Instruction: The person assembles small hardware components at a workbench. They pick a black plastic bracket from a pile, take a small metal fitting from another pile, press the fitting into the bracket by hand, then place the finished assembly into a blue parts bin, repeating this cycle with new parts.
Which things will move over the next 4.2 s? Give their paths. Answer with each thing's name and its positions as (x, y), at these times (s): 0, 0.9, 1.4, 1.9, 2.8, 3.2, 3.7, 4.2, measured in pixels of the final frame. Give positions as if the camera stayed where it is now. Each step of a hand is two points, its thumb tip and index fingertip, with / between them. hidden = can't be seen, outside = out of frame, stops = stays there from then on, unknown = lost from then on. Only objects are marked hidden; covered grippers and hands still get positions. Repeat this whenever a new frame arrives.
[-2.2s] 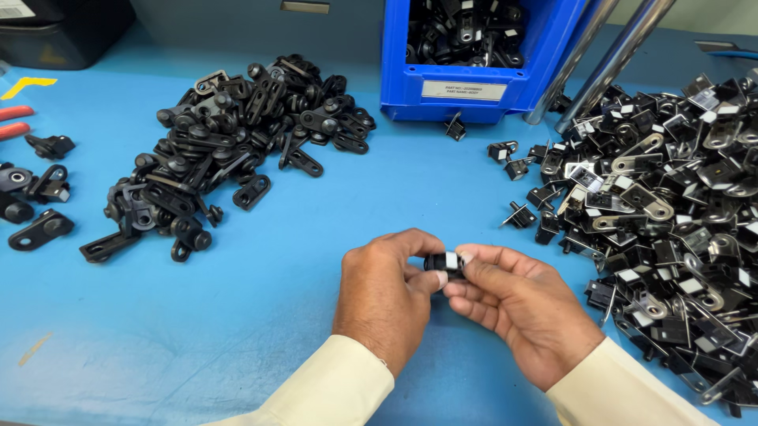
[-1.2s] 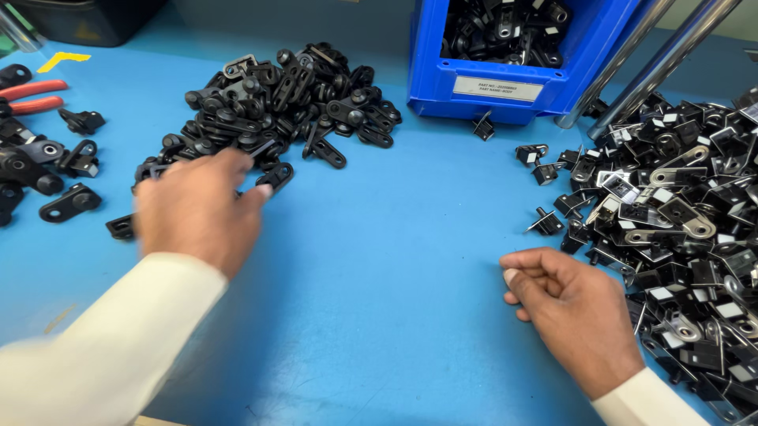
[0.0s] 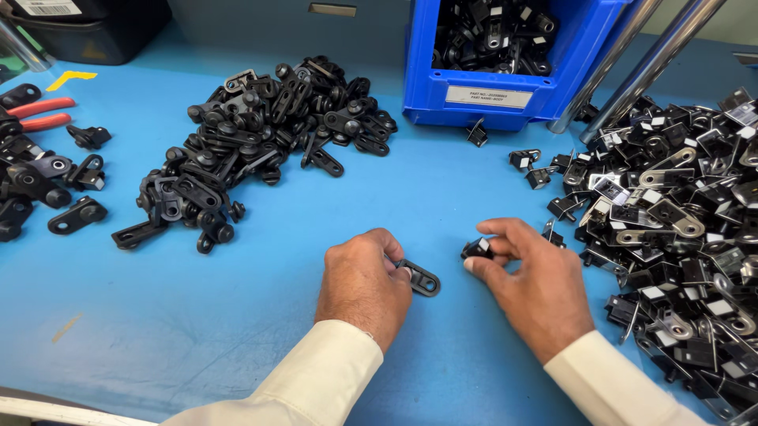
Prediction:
black plastic bracket: (417, 278) (430, 282) (428, 284) (433, 269) (426, 284) (424, 284) (430, 281) (417, 276)
metal fitting with black and white block: (477, 250) (444, 275) (439, 281) (444, 268) (431, 279) (430, 281) (431, 280) (422, 271)
left hand: (402, 273)/(398, 263) (423, 284)/(409, 295) (421, 289)/(414, 280) (429, 280)/(429, 258) (428, 278)/(402, 266) (412, 278)/(395, 263) (420, 281)/(399, 260) (423, 286)/(410, 255)
right hand: (468, 263)/(483, 230) (445, 291)/(449, 256) (437, 296)/(435, 262) (444, 270)/(443, 265) (437, 261)/(430, 263) (429, 263)/(425, 259) (425, 261)/(422, 253) (437, 257)/(431, 247)

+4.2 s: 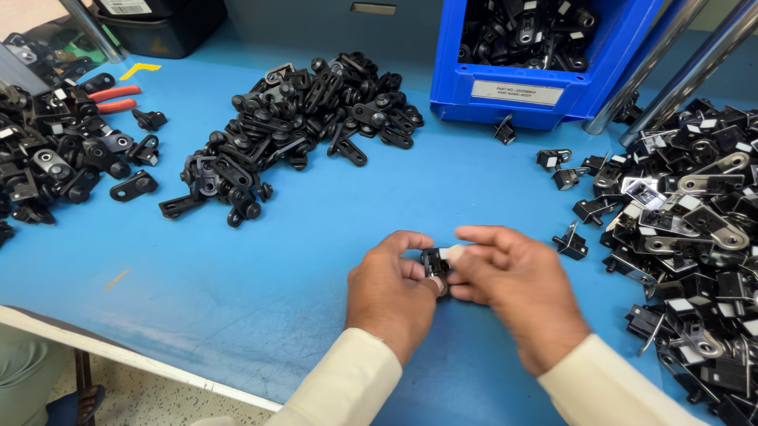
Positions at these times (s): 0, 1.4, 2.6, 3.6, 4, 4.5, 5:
black plastic bracket: (431, 267) (450, 262) (468, 277) (479, 282) stops
metal fitting with black and white block: (437, 264) (448, 258) (474, 279) (482, 280) stops
left hand: (438, 280)/(429, 249) (456, 271)/(439, 247) (471, 276)/(459, 271) (493, 287)/(474, 295) (491, 286)/(471, 291) (486, 271)/(466, 286) (479, 280)/(474, 281)
right hand: (455, 253)/(451, 243) (469, 275)/(461, 277) (501, 279)/(490, 284) (498, 283)/(490, 298) (501, 283)/(491, 286) (509, 266)/(488, 278) (497, 273)/(489, 273)

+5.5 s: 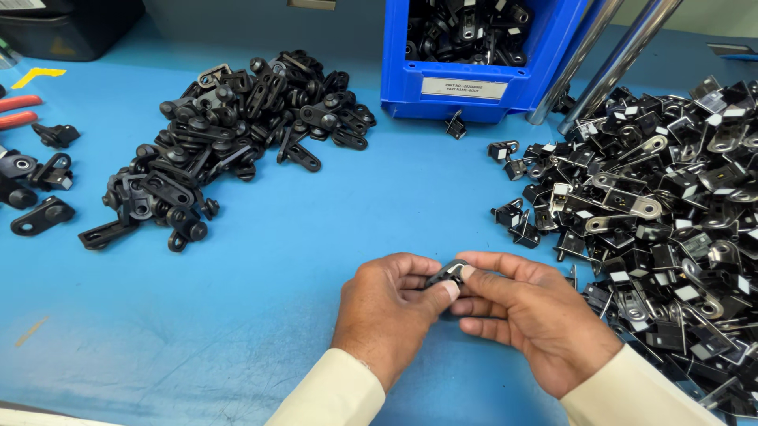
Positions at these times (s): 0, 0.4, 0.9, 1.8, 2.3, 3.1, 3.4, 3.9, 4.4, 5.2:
black plastic bracket: (445, 276) (443, 281) (493, 49) hidden hidden hidden hidden hidden hidden hidden
metal fitting with black and white block: (450, 275) (446, 275) (493, 49) hidden hidden hidden hidden hidden hidden hidden
black plastic bracket: (187, 226) (187, 226) (187, 226) (272, 218) (387, 280) (396, 282) (405, 285) (406, 284) (403, 276) (407, 268)
metal fitting with black and white block: (508, 214) (508, 214) (508, 214) (508, 214) (469, 227) (417, 220) (412, 269) (410, 269) (409, 273) (412, 267)
left hand: (451, 290)/(438, 269) (438, 291)/(434, 268) (388, 292)/(376, 272) (269, 232)/(272, 214) (361, 285)/(356, 256) (381, 271)/(372, 279) (387, 274)/(385, 287) (384, 274)/(383, 289) (397, 280)/(389, 279) (419, 284)/(391, 259)
right hand: (472, 271)/(464, 268) (476, 268)/(463, 278) (513, 74)/(512, 77) (525, 247)/(523, 234) (478, 241)/(492, 221) (428, 234)/(424, 205) (416, 286)/(418, 252) (416, 286)/(421, 250) (414, 287)/(412, 258) (423, 259)/(416, 258)

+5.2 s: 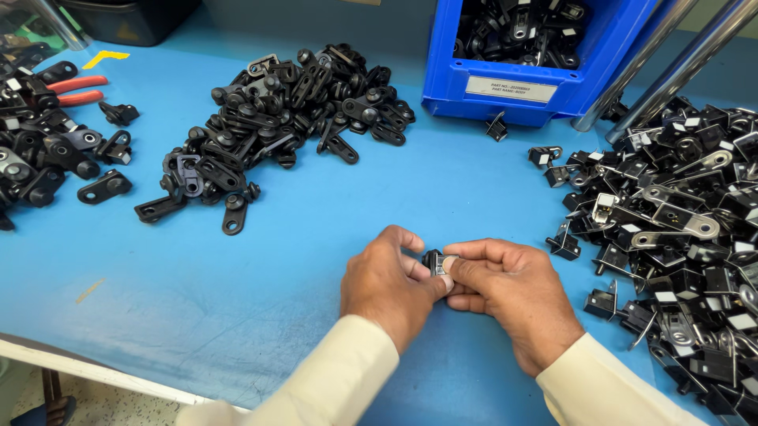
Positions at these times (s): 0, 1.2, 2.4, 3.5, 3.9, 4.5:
black plastic bracket: (434, 267) (437, 268) (432, 275) (439, 260) (461, 281) (460, 273)
metal fitting with black and white block: (441, 266) (439, 267) (435, 267) (436, 253) (464, 281) (466, 276)
left hand: (445, 284)/(418, 257) (427, 275)/(409, 251) (435, 277)/(431, 249) (448, 262)/(424, 241) (454, 270)/(440, 254) (468, 273)/(449, 257)
right hand: (451, 259)/(444, 258) (435, 254)/(434, 252) (453, 261)/(448, 277) (462, 286)/(456, 272) (480, 277)/(474, 292) (494, 272)/(483, 278)

